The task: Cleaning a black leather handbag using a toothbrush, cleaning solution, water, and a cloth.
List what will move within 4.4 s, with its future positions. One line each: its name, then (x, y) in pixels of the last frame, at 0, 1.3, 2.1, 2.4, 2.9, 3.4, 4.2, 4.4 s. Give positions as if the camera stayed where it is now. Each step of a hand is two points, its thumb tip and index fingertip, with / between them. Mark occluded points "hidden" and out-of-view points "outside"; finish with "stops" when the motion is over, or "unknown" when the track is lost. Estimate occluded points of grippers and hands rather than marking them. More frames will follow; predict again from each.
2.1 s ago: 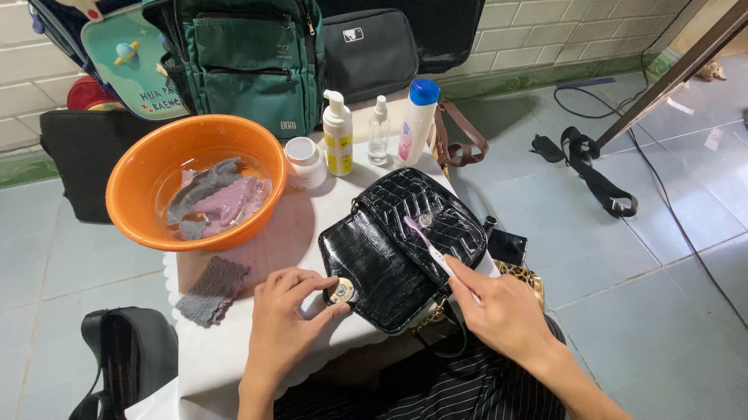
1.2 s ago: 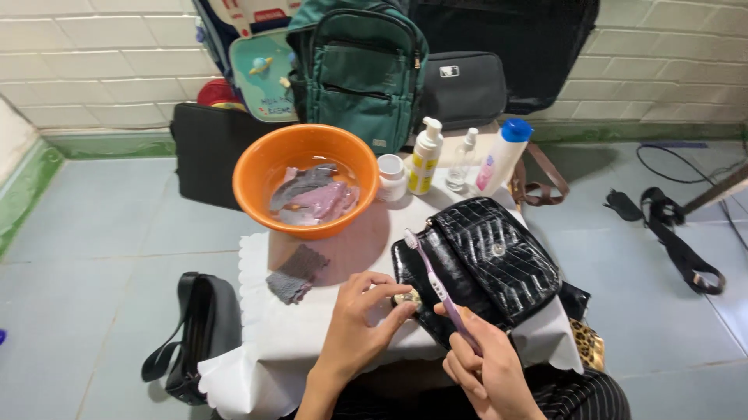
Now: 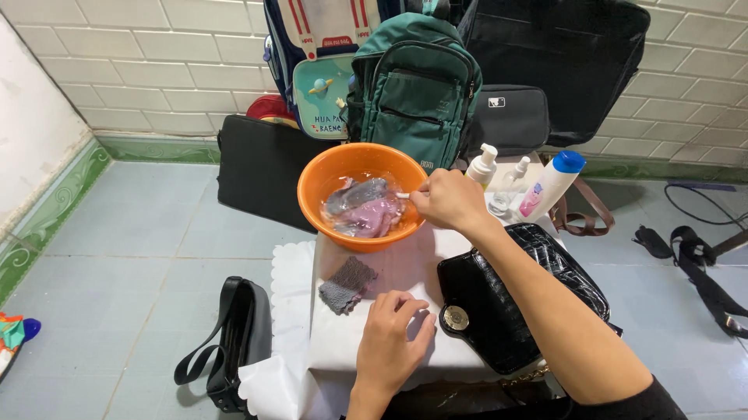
purple and white toothbrush: (404, 195) (454, 262) (389, 312) (395, 315) (400, 307) stops
pink and gray cleaning cloth: (354, 196) (354, 196) (368, 199) (368, 184) (359, 197) (349, 197) (366, 198) (357, 211)
left hand: (431, 321)/(428, 307) (383, 269)/(382, 253) (359, 205)/(353, 198) (363, 172)/(366, 179) (355, 196)/(370, 183) (349, 192)/(359, 178) (355, 195)/(353, 192) (349, 194)/(348, 191)
right hand: (419, 197)/(423, 199) (473, 282)/(472, 262) (406, 346)/(399, 317) (398, 355)/(412, 313) (371, 192)/(371, 190) (357, 204)/(353, 189) (377, 167)/(367, 166) (362, 182)/(363, 179)

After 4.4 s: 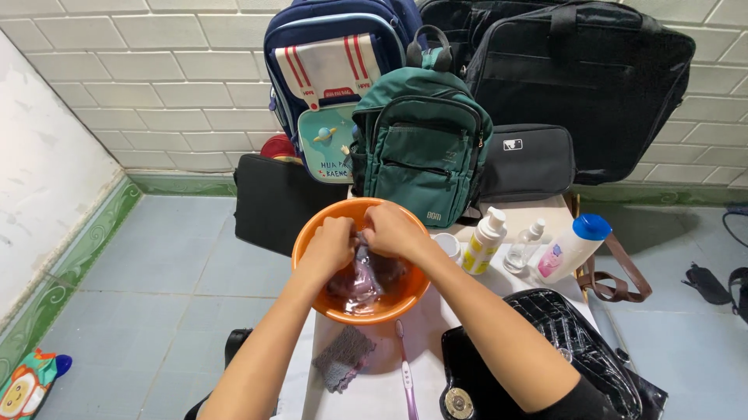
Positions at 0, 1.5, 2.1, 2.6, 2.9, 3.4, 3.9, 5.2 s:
pink and gray cleaning cloth: (363, 259) (367, 245) (363, 229) (363, 254) (364, 236) (358, 249) (348, 237) (347, 245)
left hand: (355, 241)/(355, 237) (348, 220)/(349, 227) (339, 216)/(342, 213) (350, 258)/(348, 252) (346, 217)/(343, 216) (360, 232)/(355, 225) (340, 245)/(328, 217) (352, 240)/(355, 245)
right hand: (367, 232)/(369, 227) (375, 218)/(375, 225) (385, 206)/(381, 205) (382, 253)/(375, 251) (379, 207)/(372, 205) (383, 229)/(372, 211) (358, 241)/(356, 234) (356, 260)/(351, 242)

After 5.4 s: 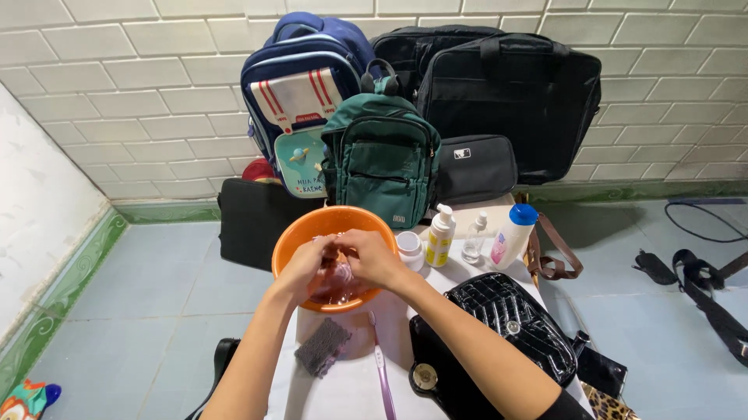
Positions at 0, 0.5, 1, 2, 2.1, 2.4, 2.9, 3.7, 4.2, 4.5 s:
pink and gray cleaning cloth: (333, 253) (328, 259) (325, 252) (325, 262) (325, 261) (319, 249) (324, 246) (320, 254) stops
left hand: (334, 233)/(339, 248) (322, 259)/(332, 253) (320, 246)/(328, 260) (315, 246)/(331, 262) (315, 243)/(326, 270) (308, 235)/(320, 255) (315, 237)/(320, 258) (313, 233)/(315, 262) (306, 235)/(320, 255) (308, 232)/(315, 267)
right hand: (348, 252)/(336, 253) (342, 265)/(318, 243) (324, 234)/(328, 243) (327, 228)/(332, 256) (325, 225)/(330, 254) (323, 229)/(334, 245) (316, 237)/(327, 239) (315, 242)/(336, 246) (328, 223)/(333, 251) (328, 234)/(324, 255)

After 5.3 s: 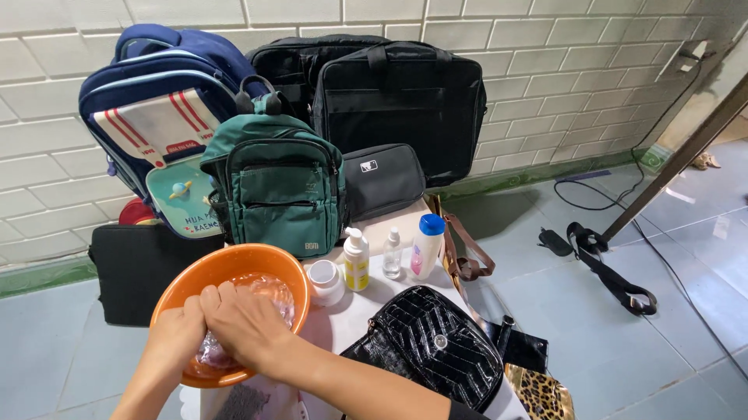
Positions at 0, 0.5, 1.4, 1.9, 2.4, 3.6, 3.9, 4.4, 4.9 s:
pink and gray cleaning cloth: (203, 308) (214, 316) (202, 326) (206, 326) (217, 331) outside outside outside outside
left hand: (191, 300)/(205, 332) (197, 293)/(202, 339) (190, 310)/(181, 335) (185, 315)/(199, 325) (185, 321)/(190, 319) outside outside unknown
right hand: (216, 316)/(217, 308) (214, 327)/(221, 328) (231, 357)/(215, 328) (226, 336)/(209, 322) (205, 349)/(231, 335) outside outside unknown

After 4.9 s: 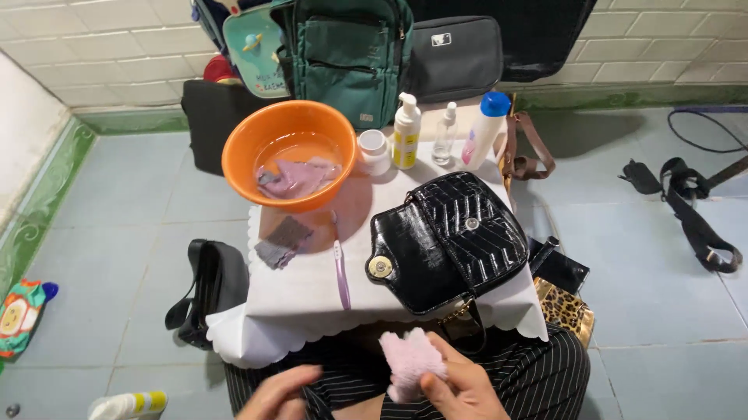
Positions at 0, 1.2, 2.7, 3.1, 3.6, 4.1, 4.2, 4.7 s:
pink and gray cleaning cloth: (411, 362) (412, 343) (392, 218) (390, 247) (450, 282) (413, 237) (426, 257) (510, 339)
left hand: (330, 392)/(351, 369) (381, 353)/(378, 336) (374, 285)/(376, 269) (375, 287)/(376, 271) (370, 288)/(375, 276) (374, 285)/(376, 275) (375, 285)/(376, 275) (406, 276)/(402, 261)
right hand: (427, 381)/(405, 370) (432, 345)/(442, 291) (384, 254)/(373, 221) (399, 281)/(375, 254) (466, 273)/(436, 263) (403, 274)/(404, 239) (410, 294)/(413, 257) (548, 341)/(524, 318)

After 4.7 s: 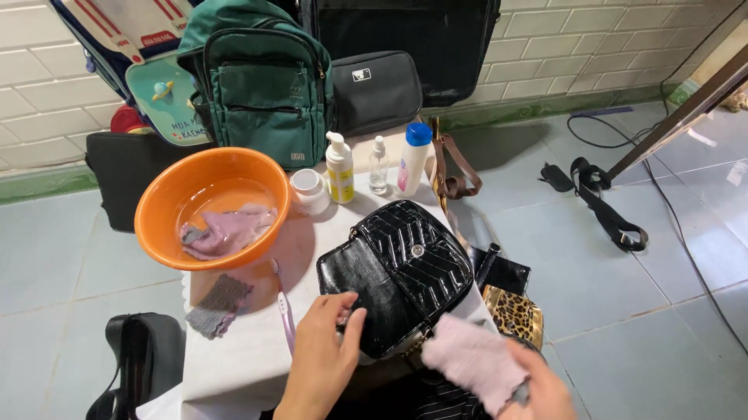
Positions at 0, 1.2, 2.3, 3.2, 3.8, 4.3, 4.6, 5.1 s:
pink and gray cleaning cloth: (473, 360) (406, 269) (418, 233) (388, 211) (375, 247) (361, 228) (426, 287) (415, 243)
left hand: (362, 315)/(356, 299) (353, 233)/(375, 245) (356, 235)/(378, 248) (373, 253)/(374, 235) (371, 261)/(360, 238) (374, 257)/(368, 232) (374, 247)/(373, 233) (374, 248)/(368, 238)
right hand: (508, 357)/(484, 336) (417, 295)/(393, 276) (424, 221)/(415, 208) (394, 219)/(387, 208) (389, 246)/(379, 255) (380, 226)/(365, 234) (444, 278)/(429, 294) (427, 245)/(414, 245)

